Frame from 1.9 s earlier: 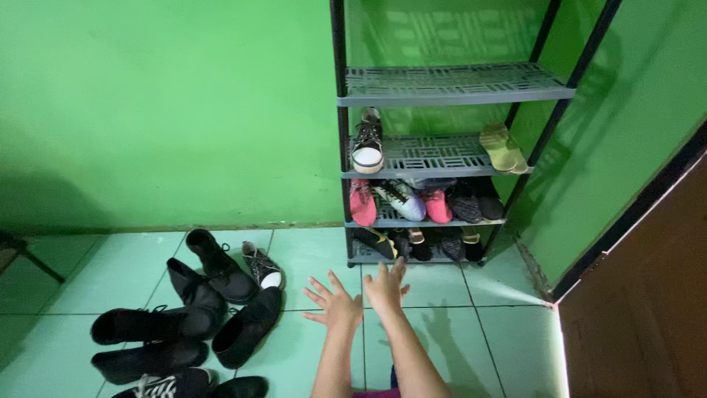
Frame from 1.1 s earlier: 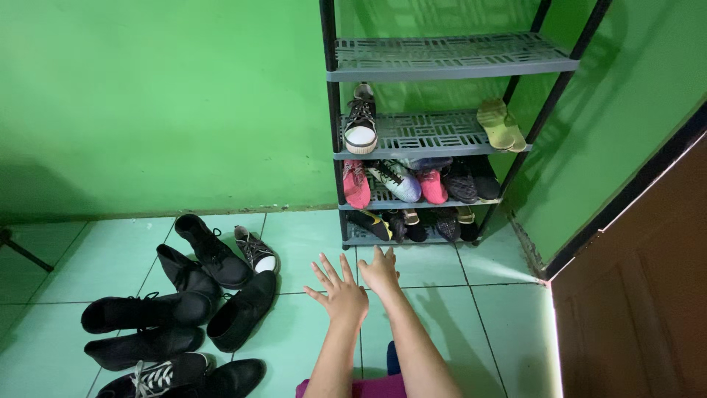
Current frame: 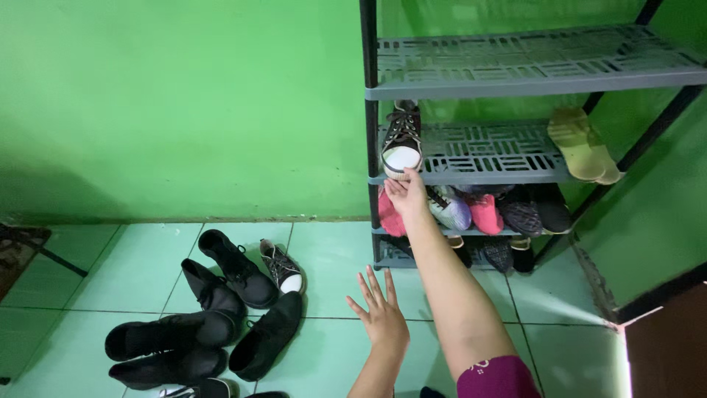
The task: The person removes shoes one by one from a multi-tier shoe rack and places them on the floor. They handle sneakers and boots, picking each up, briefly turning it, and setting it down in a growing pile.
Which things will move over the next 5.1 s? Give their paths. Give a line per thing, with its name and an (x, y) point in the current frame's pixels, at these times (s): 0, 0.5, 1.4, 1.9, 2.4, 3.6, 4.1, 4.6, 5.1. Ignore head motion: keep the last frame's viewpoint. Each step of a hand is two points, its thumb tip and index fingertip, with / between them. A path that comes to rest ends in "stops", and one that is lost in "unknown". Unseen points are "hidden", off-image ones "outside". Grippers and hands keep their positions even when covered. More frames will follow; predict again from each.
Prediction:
black high-top sneaker with white toe cap: (402, 142) (408, 138) (415, 262) (409, 293) (384, 307) (422, 316) (422, 316) (388, 300) outside
left hand: (388, 318)/(383, 270) (390, 320)/(385, 272) (381, 315)/(371, 282) (389, 293)/(392, 280) (382, 295)/(367, 278) (403, 301)/(396, 286) (403, 303)/(398, 287) (390, 300)/(382, 281) outside
right hand: (407, 166)/(393, 174) (415, 151)/(410, 155) (422, 259)/(415, 261) (410, 283)/(402, 290) (397, 287)/(387, 297) (422, 275)/(413, 281) (423, 275)/(414, 282) (435, 278)/(413, 270) (335, 335)/(344, 302)

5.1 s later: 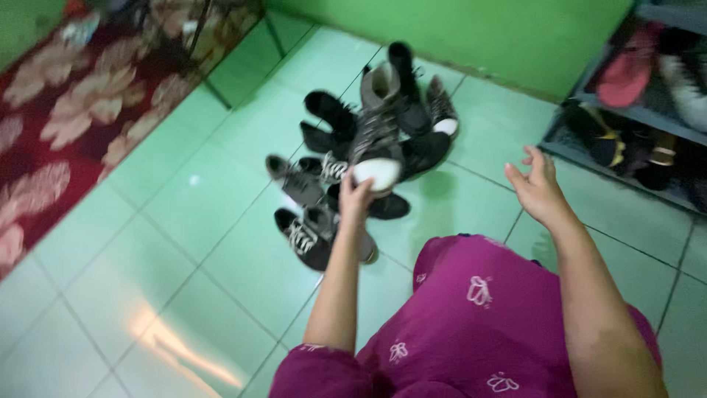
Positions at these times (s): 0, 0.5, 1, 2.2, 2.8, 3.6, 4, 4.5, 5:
black high-top sneaker with white toe cap: (378, 130) (267, 260) (302, 279) (276, 259) (301, 248) hidden hidden hidden hidden
pink lace-up shoe: (627, 69) (627, 69) (627, 69) (627, 69) (627, 69) (627, 69) (627, 69) (627, 69) (635, 84)
left hand: (369, 180)/(357, 166) (285, 278)/(282, 276) (321, 300)/(303, 299) (333, 263)/(307, 248) (535, 175)/(516, 120) (563, 209)/(585, 166) (556, 207)/(582, 159) (569, 196)/(609, 148) (572, 197)/(601, 152)
right hand: (509, 169)/(527, 150) (423, 202)/(429, 192) (435, 220)/(443, 217) (467, 197)/(480, 189) (562, 194)/(604, 186) (587, 204)/(632, 200) (575, 200)/(614, 196) (612, 150)/(599, 160) (619, 116)/(608, 120)

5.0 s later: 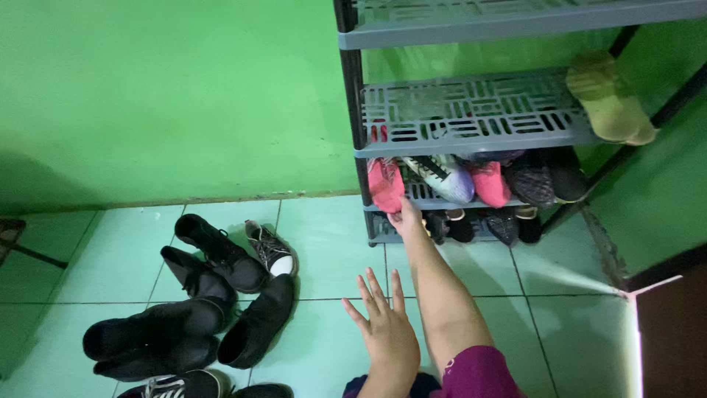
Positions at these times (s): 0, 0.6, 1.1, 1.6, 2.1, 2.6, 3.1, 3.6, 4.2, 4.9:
pink lace-up shoe: (386, 185) (385, 184) (404, 220) (391, 294) (388, 315) (387, 332) (396, 342) (394, 346) outside outside
left hand: (395, 326)/(390, 273) (395, 321)/(390, 275) (392, 337)/(386, 291) (386, 333)/(371, 304) (360, 296)/(375, 290) (383, 307)/(384, 297) (385, 312)/(384, 299) (385, 313)/(386, 302) (236, 393)/(247, 378) outside
right hand: (401, 191)/(398, 195) (388, 200)/(388, 199) (403, 237)/(401, 230) (397, 278)/(395, 278) (393, 310)/(390, 302) (396, 313)/(393, 308) (399, 309)/(392, 305) (399, 310)/(391, 306) (285, 357)/(286, 359) outside

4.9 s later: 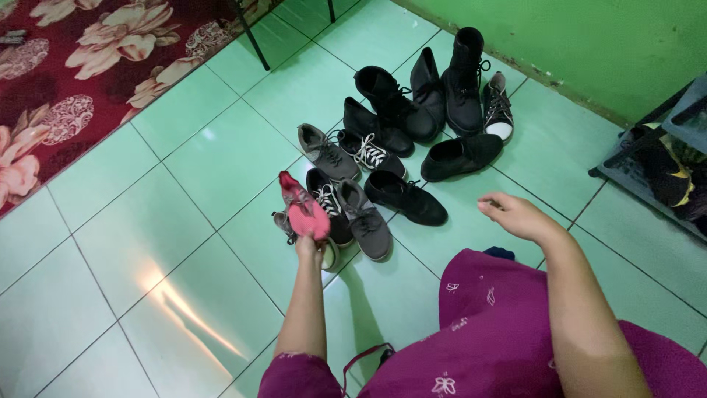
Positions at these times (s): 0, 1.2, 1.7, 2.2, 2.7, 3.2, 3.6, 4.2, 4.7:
pink lace-up shoe: (304, 208) (326, 185) (326, 185) hidden hidden hidden hidden hidden hidden
left hand: (312, 225)/(308, 221) (426, 172)/(407, 152) (694, 232)/(680, 180) (697, 245)/outside outside outside (705, 241)/outside (702, 250)/outside (671, 196)/(658, 169)
right hand: (479, 206)/(479, 204) (582, 174)/(605, 161) (626, 234)/(674, 234) outside outside outside outside outside outside

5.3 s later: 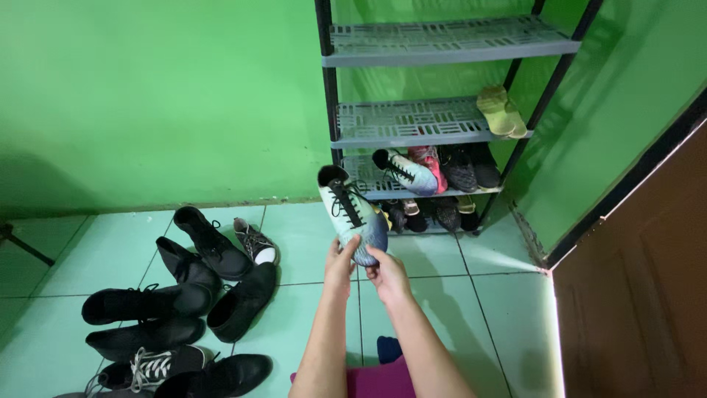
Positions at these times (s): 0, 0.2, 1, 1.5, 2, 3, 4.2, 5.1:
white and blue soccer shoe with black laces: (352, 216) (347, 215) (355, 218) (364, 216) (374, 215) (365, 216) (216, 289) outside
left hand: (354, 239)/(345, 234) (354, 240)/(344, 233) (356, 243)/(350, 237) (362, 240)/(353, 239) (371, 248)/(355, 248) (372, 250)/(365, 243) (251, 308)/(252, 305) outside
right hand: (369, 248)/(371, 255) (368, 246)/(366, 251) (374, 241)/(365, 247) (379, 241)/(376, 253) (386, 239)/(384, 253) (383, 239)/(381, 246) (341, 261)/(343, 252) (340, 268)/(341, 254)

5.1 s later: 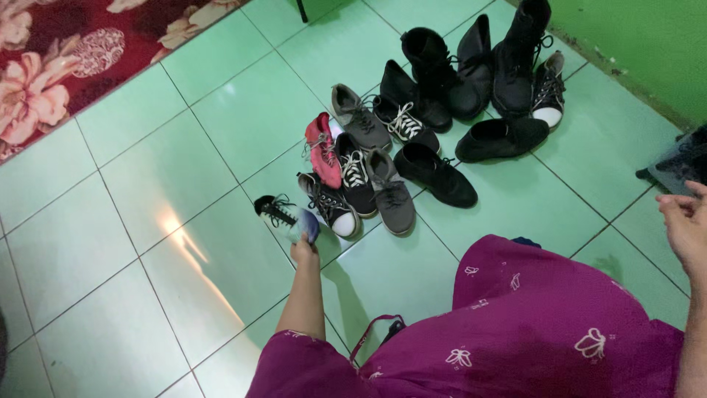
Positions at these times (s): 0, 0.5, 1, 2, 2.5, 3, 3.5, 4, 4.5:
white and blue soccer shoe with black laces: (287, 219) (316, 225) (310, 213) (307, 226) (304, 224) hidden hidden hidden hidden
left hand: (303, 228)/(299, 227) (328, 247)/(322, 241) (319, 237)/(301, 243) (356, 231)/(319, 232) (490, 197)/(466, 146) outside (692, 241)/outside outside outside
right hand: (664, 195)/(686, 183) (659, 200)/(679, 189) (658, 207)/(683, 195) (655, 203)/(682, 189) (657, 210)/(702, 201) (681, 239)/outside outside (692, 256)/outside outside

